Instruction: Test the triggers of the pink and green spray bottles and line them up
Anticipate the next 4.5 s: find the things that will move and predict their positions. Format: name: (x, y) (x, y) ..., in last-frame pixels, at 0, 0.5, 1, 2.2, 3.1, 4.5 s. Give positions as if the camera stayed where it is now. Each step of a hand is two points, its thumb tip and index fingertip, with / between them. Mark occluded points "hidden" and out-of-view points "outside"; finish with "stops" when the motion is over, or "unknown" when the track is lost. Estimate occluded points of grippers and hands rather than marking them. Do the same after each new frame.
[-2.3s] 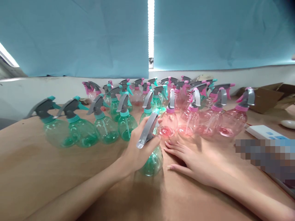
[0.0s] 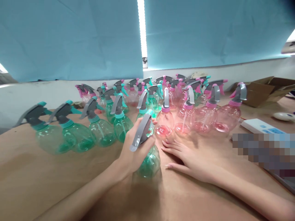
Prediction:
left hand: (153, 137)/(155, 128) (158, 139)/(155, 119) (158, 135)/(155, 124) (156, 140)/(158, 122) (154, 142)/(154, 134) (158, 140)/(158, 125)

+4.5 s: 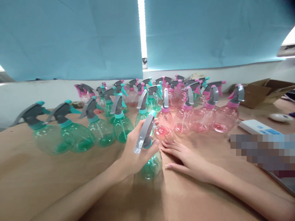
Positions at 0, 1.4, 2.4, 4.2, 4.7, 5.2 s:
green spray bottle with grey trigger head: (150, 161) (149, 161) (149, 162) outside (15, 151) (19, 150)
green spray bottle with grey trigger head: (47, 135) (47, 135) (47, 135) (47, 135) (47, 144) (57, 142)
left hand: (158, 140)/(158, 125) (151, 143)/(153, 137) (155, 139)/(157, 122) outside (17, 143)/(17, 138) (19, 143)/(19, 138)
right hand: (167, 169)/(160, 148) (166, 169)/(160, 149) (165, 177)/(158, 147) outside/(25, 140) (3, 157)/(44, 131) (29, 142)/(47, 134)

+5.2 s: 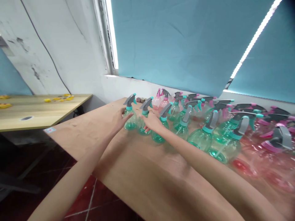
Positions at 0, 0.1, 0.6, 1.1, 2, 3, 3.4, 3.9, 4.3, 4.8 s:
green spray bottle with grey trigger head: (145, 122) (144, 121) (143, 123) (144, 157) (243, 200) (244, 183) (245, 181) stops
left hand: (133, 113)/(129, 109) (133, 113)/(129, 109) (129, 113)/(123, 109) (150, 148)/(143, 129) (267, 180)/(279, 170) (267, 166)/(277, 158) (272, 164)/(279, 154) stops
right hand: (140, 115)/(145, 114) (141, 114)/(144, 113) (139, 116)/(143, 113) (145, 153)/(144, 146) (262, 199)/(249, 186) (257, 205)/(236, 175) (258, 205)/(238, 175) (258, 206)/(238, 175) (257, 204)/(237, 175) (256, 204)/(238, 175)

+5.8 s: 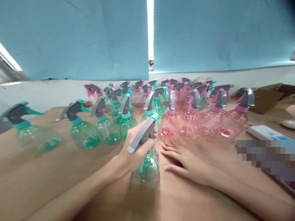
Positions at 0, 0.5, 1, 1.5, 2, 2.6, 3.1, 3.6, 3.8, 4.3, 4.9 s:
left hand: (152, 141)/(155, 139) (153, 136)/(158, 124) (156, 137)/(159, 122) (156, 139)/(159, 122) (155, 138)/(159, 122) (153, 141)/(157, 132) (152, 141)/(157, 130) (152, 138)/(157, 119) stops

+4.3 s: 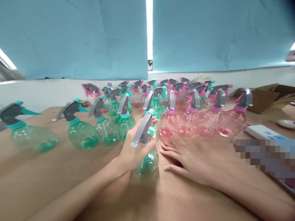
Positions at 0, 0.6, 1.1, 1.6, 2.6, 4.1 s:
left hand: (152, 138)/(157, 120) (152, 138)/(157, 120) (152, 139)/(156, 131) (152, 141)/(158, 125) (152, 139)/(158, 121) (153, 141)/(153, 136)

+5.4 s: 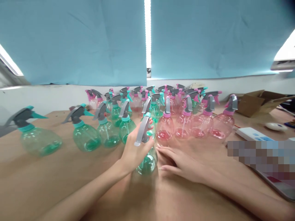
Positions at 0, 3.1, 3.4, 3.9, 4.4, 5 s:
green spray bottle with grey trigger head: (146, 157) (63, 141) (63, 137) stops
green spray bottle with grey trigger head: (85, 134) (77, 144) (70, 158) (100, 208) (149, 179) (149, 162)
left hand: (151, 138)/(153, 121) (56, 137)/(50, 131) (51, 153)/(47, 142) (117, 178)/(116, 151) (155, 151)/(161, 141) (154, 142)/(159, 138)
right hand: (160, 170)/(154, 151) (68, 144)/(84, 132) (64, 158)/(82, 144) (98, 211)/(108, 179) (162, 174)/(157, 158) (163, 170)/(158, 150)

